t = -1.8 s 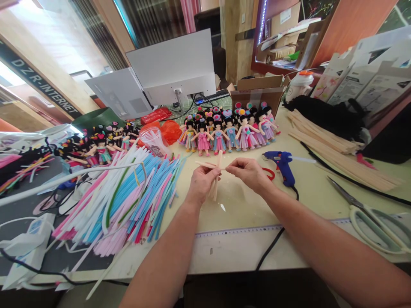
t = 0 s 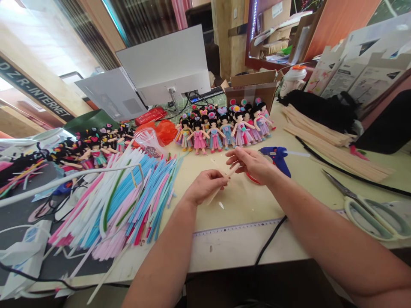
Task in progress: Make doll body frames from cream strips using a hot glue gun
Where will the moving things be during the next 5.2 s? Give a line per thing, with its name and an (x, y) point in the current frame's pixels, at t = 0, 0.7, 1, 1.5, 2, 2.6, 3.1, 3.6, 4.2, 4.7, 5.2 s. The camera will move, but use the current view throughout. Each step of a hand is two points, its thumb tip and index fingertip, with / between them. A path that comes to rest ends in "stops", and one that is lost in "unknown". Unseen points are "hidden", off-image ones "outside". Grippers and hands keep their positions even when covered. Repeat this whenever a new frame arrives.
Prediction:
cream cross-shaped doll frame: (227, 177) (219, 174) (222, 175) (223, 174) (223, 172) (223, 173) (220, 173) (222, 170) (214, 167) (210, 164) (211, 164)
left hand: (231, 182)/(227, 184) (225, 174)/(221, 172) (230, 178)/(224, 176) (228, 174)/(223, 175) (226, 173)/(222, 173) (228, 175)/(223, 175) (219, 165)/(215, 169) (225, 172)/(220, 171) (219, 169)/(216, 166) (220, 165)/(217, 168) (216, 162)/(217, 166)
right hand: (230, 152)/(226, 158) (223, 169)/(225, 170) (221, 171)/(226, 175) (221, 170)/(226, 173) (223, 163)/(225, 170) (220, 169)/(228, 173) (218, 172)/(225, 176) (223, 160)/(225, 165) (223, 176)/(221, 173) (216, 173)/(219, 178) (216, 180)/(224, 179)

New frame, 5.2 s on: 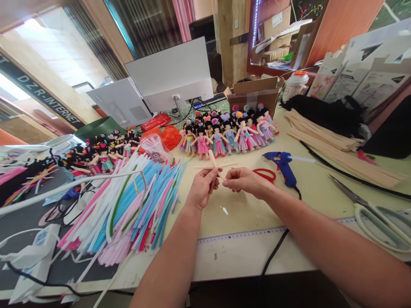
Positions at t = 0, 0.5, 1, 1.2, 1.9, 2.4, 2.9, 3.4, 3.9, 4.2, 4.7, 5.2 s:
cream cross-shaped doll frame: (215, 169) (218, 173) (219, 174) (218, 174) (227, 174) (225, 176) (209, 165) (211, 164) stops
left hand: (220, 168)/(221, 171) (221, 169)/(222, 173) (224, 171)/(226, 177) (223, 172)/(224, 176) (231, 173)/(234, 181) (232, 174)/(231, 181) (215, 164)/(215, 170) (216, 167)/(216, 170) (220, 168)/(220, 172) stops
right hand: (220, 185)/(228, 185) (226, 171)/(227, 171) (228, 170)/(227, 174) (227, 170)/(227, 174) (227, 170)/(229, 175) (226, 173)/(228, 177) (230, 163)/(229, 167) (294, 168)/(286, 173) (341, 165)/(336, 166) (303, 166)/(299, 160) (303, 153)/(297, 150) (281, 156)/(282, 149)

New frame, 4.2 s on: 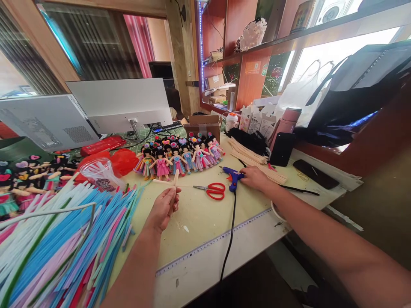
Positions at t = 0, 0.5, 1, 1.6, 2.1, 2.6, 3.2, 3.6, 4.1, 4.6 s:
cream cross-shaped doll frame: (175, 187) (174, 187) (174, 187) (175, 186) (174, 186) (175, 186) (165, 188) (162, 185) (167, 184) (166, 186)
single cream strip: hidden hidden hidden hidden hidden hidden (222, 176) (181, 223) stops
blue hot glue gun: (233, 176) (233, 176) (233, 176) (233, 176) (233, 176) (233, 176) (233, 176) (233, 176) (232, 177) (217, 166)
left hand: (179, 188)/(180, 191) (179, 188)/(180, 191) (179, 187)/(180, 191) (179, 187)/(180, 191) (179, 187)/(180, 191) (178, 187)/(180, 192) (169, 188)/(172, 188) (165, 185)/(169, 187) (168, 183)/(173, 186) (169, 185)/(172, 187)
right hand: (242, 178)/(240, 174) (239, 168)/(237, 167) (226, 171)/(227, 167) (254, 165)/(252, 166) (252, 166)/(254, 165) (252, 163)/(252, 165) (221, 175)/(219, 174) (193, 203)/(193, 204) (228, 180)/(234, 183) (209, 172)/(209, 171)

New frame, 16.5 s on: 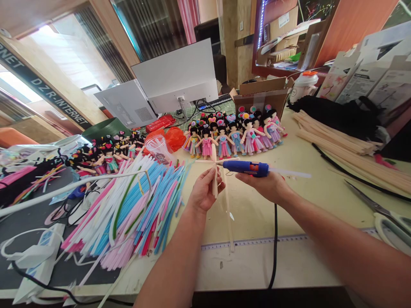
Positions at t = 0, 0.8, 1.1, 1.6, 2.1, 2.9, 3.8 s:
single cream strip: (229, 210) (229, 210) (229, 210) (229, 210) (229, 210) (227, 206) (249, 173)
blue hot glue gun: (250, 169) (250, 168) (250, 167) (257, 163) (286, 162) (286, 166) (286, 166)
left hand: (217, 167)/(217, 170) (217, 167)/(218, 171) (212, 166)/(212, 170) (211, 166)/(209, 168) (212, 166)/(210, 169) (213, 165)/(210, 167) (216, 171)/(213, 173)
right hand: (235, 174)/(236, 175) (234, 174)/(238, 175) (236, 172)/(233, 170) (247, 167)/(250, 172) (274, 163)/(285, 172) (226, 175)/(227, 175) (234, 171)/(233, 171)

